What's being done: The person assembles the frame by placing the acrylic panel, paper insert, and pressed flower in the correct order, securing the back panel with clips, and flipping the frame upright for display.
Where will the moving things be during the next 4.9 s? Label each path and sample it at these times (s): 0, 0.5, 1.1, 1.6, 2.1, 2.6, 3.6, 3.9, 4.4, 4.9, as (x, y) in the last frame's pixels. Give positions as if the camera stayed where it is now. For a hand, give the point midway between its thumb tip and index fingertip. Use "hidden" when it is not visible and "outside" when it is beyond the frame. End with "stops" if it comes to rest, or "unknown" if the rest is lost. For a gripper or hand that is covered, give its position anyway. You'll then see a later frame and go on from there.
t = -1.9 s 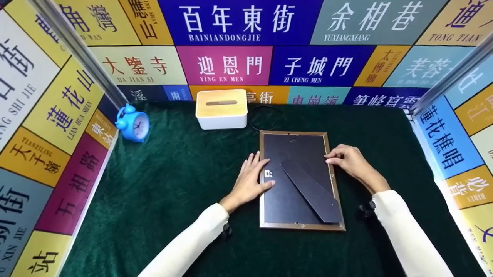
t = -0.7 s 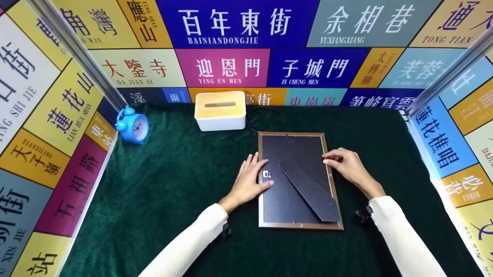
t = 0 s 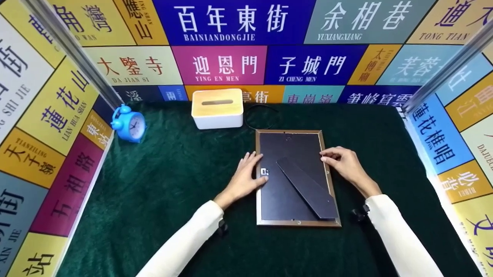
left hand: (269, 162) (261, 165) (264, 167) (265, 167) (265, 167) (262, 157) (263, 147) stops

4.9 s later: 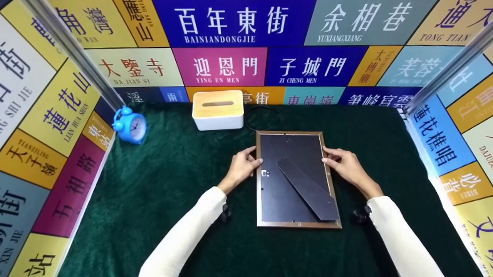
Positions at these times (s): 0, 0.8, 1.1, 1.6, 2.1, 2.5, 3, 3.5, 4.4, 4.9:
right hand: (327, 150) (301, 137) (294, 135) (290, 136) (290, 137) (290, 138) (297, 146) (303, 159) (310, 183) (310, 184)

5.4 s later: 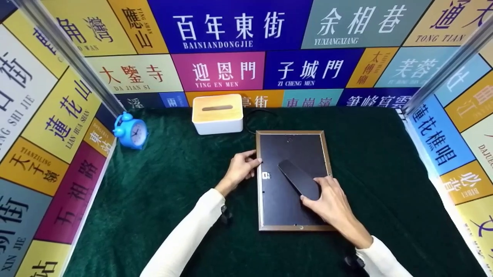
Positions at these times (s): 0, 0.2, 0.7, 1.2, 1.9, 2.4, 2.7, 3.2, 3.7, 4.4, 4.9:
wooden picture frame with pressed flowers: (296, 179) (296, 179) (306, 169) (309, 149) (289, 129) (283, 128) (281, 128) (287, 138) (290, 147) stops
left hand: (265, 152) (268, 154) (276, 145) (278, 136) (267, 137) (258, 143) (256, 149) (259, 162) (264, 170) stops
right hand: (313, 185) (315, 184) (334, 182) (339, 175) (316, 166) (303, 167) (302, 169) (304, 176) (309, 181) (315, 177) (312, 178)

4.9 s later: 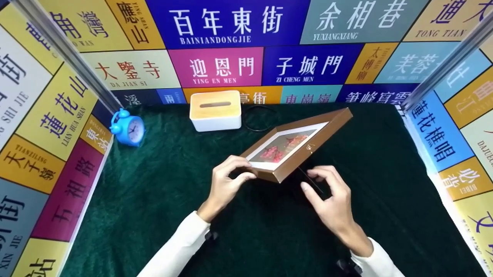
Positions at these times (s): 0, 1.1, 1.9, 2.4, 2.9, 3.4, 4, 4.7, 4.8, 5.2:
wooden picture frame with pressed flowers: (287, 145) (288, 145) (287, 147) (287, 147) (284, 154) (283, 157) (291, 149) (286, 144) stops
left hand: (259, 167) (262, 170) (270, 135) (276, 121) (278, 123) (275, 126) (261, 128) (247, 140) (247, 143) (246, 154)
right hand: (310, 175) (293, 166) (304, 170) (307, 173) (313, 180) (327, 173) (359, 142) (357, 111) (357, 107) (351, 98)

